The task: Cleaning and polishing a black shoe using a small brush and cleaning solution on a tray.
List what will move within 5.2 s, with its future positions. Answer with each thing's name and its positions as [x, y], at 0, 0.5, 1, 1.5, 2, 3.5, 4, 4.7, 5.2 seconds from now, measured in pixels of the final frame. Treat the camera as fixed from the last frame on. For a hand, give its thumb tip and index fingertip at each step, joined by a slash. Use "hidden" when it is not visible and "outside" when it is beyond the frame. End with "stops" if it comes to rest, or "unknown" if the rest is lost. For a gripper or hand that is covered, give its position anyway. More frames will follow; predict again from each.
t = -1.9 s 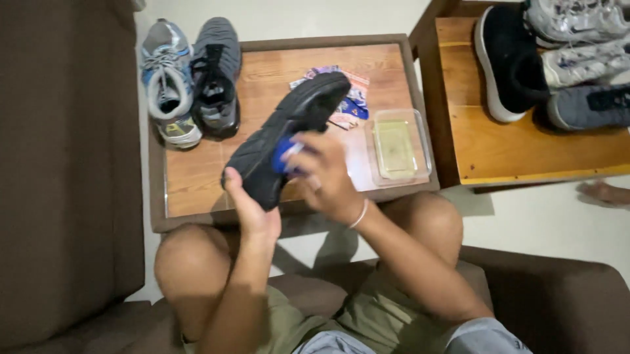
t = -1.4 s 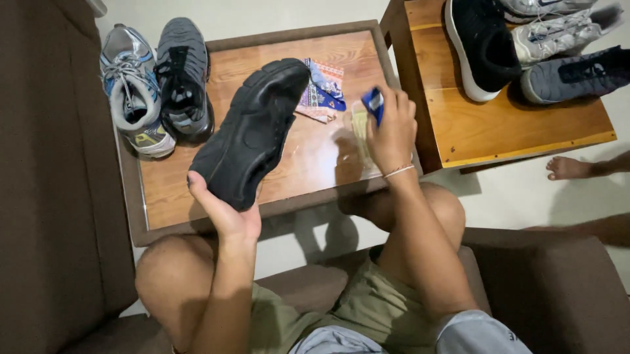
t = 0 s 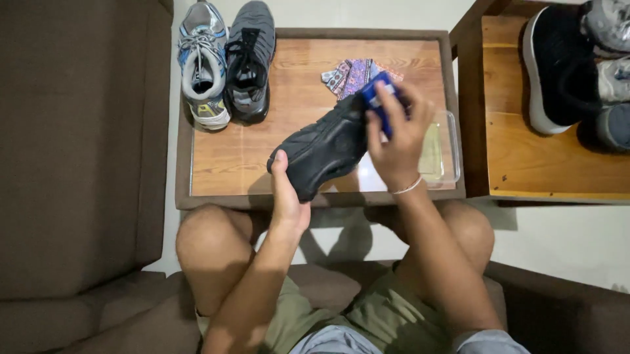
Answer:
black shoe: [329, 144] [327, 134] [323, 135] [330, 134] [325, 130] [322, 138] [336, 118] [320, 135] [325, 135]
small blue brush: [382, 100] [384, 97] [359, 117] [315, 167] [325, 148] [421, 132] [336, 158] [366, 101] [375, 102]
left hand: [278, 143]/[297, 143] [269, 144]/[298, 141] [266, 147]/[294, 142] [268, 150]/[295, 147] [271, 152]/[292, 148] [324, 182]/[299, 157] [312, 167]/[303, 175] [306, 190]/[293, 210] [325, 207]/[306, 220]
right hand: [367, 115]/[371, 91] [372, 111]/[376, 90] [357, 125]/[357, 105] [314, 173]/[308, 165] [326, 161]/[320, 148] [413, 139]/[421, 114] [332, 172]/[324, 149] [354, 124]/[350, 101] [366, 120]/[363, 96]

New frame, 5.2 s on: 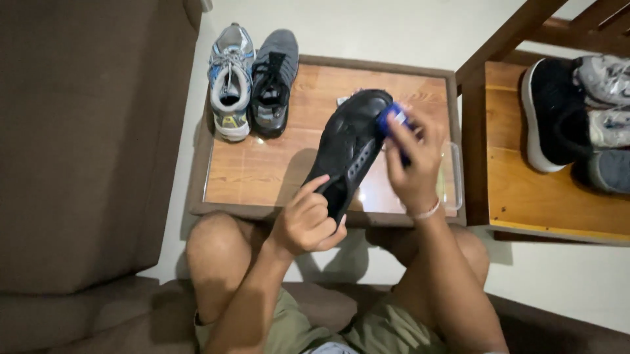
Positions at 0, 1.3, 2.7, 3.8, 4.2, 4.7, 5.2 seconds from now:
black shoe: [349, 150] [356, 167] [343, 165] [339, 167] [339, 155] [345, 153] [332, 164]
small blue brush: [396, 125] [390, 132] [336, 195] [379, 128] [380, 124] [388, 125] [347, 161]
left hand: [345, 215]/[324, 227] [359, 223]/[339, 236] [300, 187]/[303, 215] [314, 199]/[311, 219] [334, 215]/[318, 224] [333, 214]/[321, 223] [301, 189]/[309, 208]
right hand: [385, 140]/[385, 119] [389, 138]/[376, 129] [333, 207]/[328, 186] [372, 145]/[369, 125] [372, 142]/[368, 124] [381, 140]/[379, 120] [343, 174]/[341, 154]

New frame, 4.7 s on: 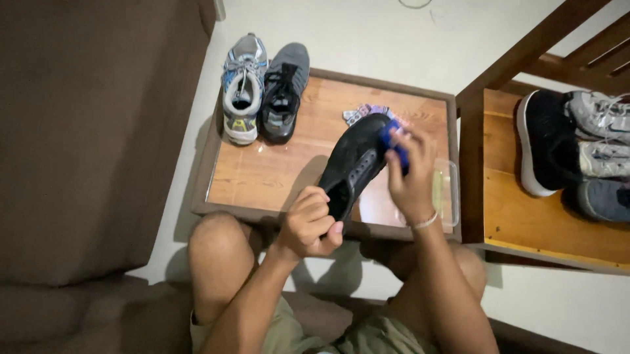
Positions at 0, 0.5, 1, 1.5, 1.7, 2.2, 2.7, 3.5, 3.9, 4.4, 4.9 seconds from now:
black shoe: [354, 165] [341, 175] [330, 167] [325, 166] [324, 175] [327, 169] [344, 166] [372, 188] [371, 184] [360, 172] [354, 184]
small blue brush: [396, 142] [354, 173] [334, 195] [327, 214] [343, 181] [427, 165] [429, 182] [386, 167] [398, 158] [357, 200] [344, 210]
left hand: [340, 223]/[326, 232] [311, 197]/[315, 216] [291, 186]/[301, 207] [282, 186]/[292, 208] [284, 187]/[293, 210] [309, 180]/[295, 206] [333, 206]/[315, 224] [365, 238]/[346, 244] [360, 236]/[342, 240] [340, 214]/[326, 231] [320, 202]/[311, 226]
right hand: [387, 155]/[387, 137] [349, 186]/[349, 166] [330, 209]/[325, 192] [328, 225]/[319, 215] [337, 198]/[331, 183] [417, 175]/[425, 157] [425, 189]/[433, 174] [386, 178]/[374, 166] [396, 169]/[387, 154] [355, 212]/[354, 191] [341, 220]/[338, 203]

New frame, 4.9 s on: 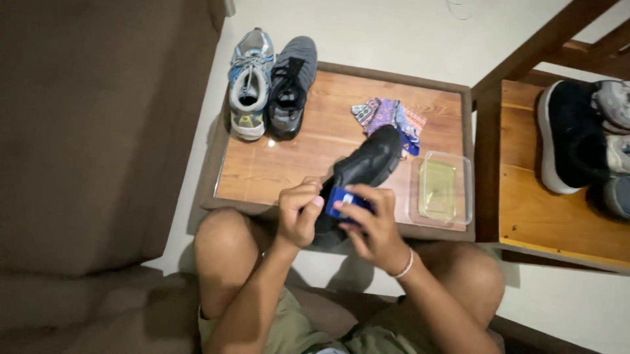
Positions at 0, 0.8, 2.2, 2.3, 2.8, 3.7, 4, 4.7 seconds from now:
black shoe: [358, 177] [344, 168] [340, 170] [336, 172] [368, 175] [317, 163] [314, 171] [332, 180]
small blue brush: [348, 204] [358, 171] [345, 209] [353, 193] [413, 176] [346, 162] [356, 163] [436, 159]
left hand: [323, 195]/[315, 219] [325, 187]/[316, 213] [303, 186]/[315, 205] [305, 186]/[317, 204] [353, 191]/[362, 176] [300, 155]/[306, 158] [301, 163]/[306, 168] [320, 169]/[299, 160]
right hand: [345, 214]/[341, 196] [356, 184]/[349, 162] [339, 224]/[327, 209] [344, 213]/[333, 197] [400, 192]/[400, 171] [341, 171]/[350, 146] [348, 173]/[353, 150] [424, 168]/[443, 144]

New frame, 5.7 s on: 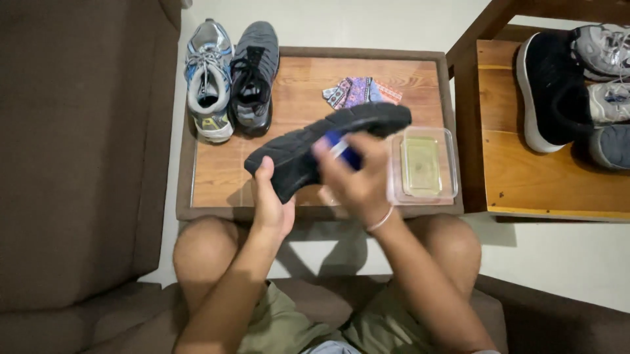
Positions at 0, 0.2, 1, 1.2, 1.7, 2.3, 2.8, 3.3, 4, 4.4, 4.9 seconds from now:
black shoe: [315, 146] [320, 143] [319, 144] [321, 147] [310, 144] [317, 160] [317, 152] [322, 149] [319, 148] [321, 155] [313, 157]
small blue brush: [341, 149] [364, 132] [401, 112] [341, 145] [320, 164] [367, 121] [376, 121] [353, 140] [376, 122] [368, 119] [328, 147]
left hand: [270, 151]/[276, 151] [273, 149]/[279, 151] [265, 153]/[285, 155] [269, 159]/[294, 157] [253, 160]/[280, 154] [285, 162]/[273, 154] [268, 155]/[283, 155] [264, 157]/[293, 159] [265, 155]/[288, 154] [278, 159]/[293, 159] [288, 171]/[274, 159]
right hand: [327, 165]/[321, 148] [352, 138]/[359, 114] [381, 119]/[396, 94] [335, 153]/[336, 137] [317, 170]/[313, 161] [346, 136]/[348, 116] [356, 136]/[359, 118] [352, 138]/[347, 134] [362, 130]/[362, 121] [348, 133]/[347, 121] [320, 161]/[320, 146]

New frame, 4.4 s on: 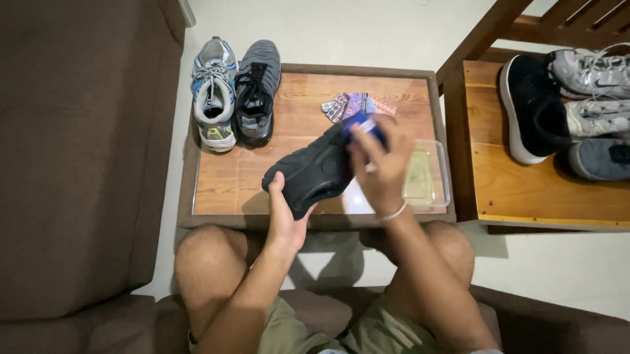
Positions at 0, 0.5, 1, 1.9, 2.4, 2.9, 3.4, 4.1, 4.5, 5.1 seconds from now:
black shoe: [321, 165] [313, 167] [313, 162] [343, 170] [357, 170] [339, 173] [355, 189] [342, 173] [338, 168] [340, 173]
small blue brush: [366, 131] [328, 157] [333, 170] [364, 150] [432, 161] [372, 168] [381, 142] [358, 170] [339, 193] [358, 163]
left hand: [279, 168]/[293, 169] [289, 180]/[275, 168] [316, 193]/[274, 167] [328, 211]/[320, 197] [326, 214]/[321, 199] [313, 213]/[314, 197] [333, 222]/[340, 209] [320, 210]/[323, 192] [330, 224]/[317, 184] [340, 226]/[322, 184]
right hand: [347, 143]/[347, 132] [320, 170]/[320, 156] [329, 176]/[324, 159] [357, 169]/[350, 154] [425, 168]/[435, 150] [368, 183]/[361, 164] [376, 156]/[370, 139] [355, 186]/[347, 168] [337, 211]/[327, 196] [349, 182]/[341, 167]

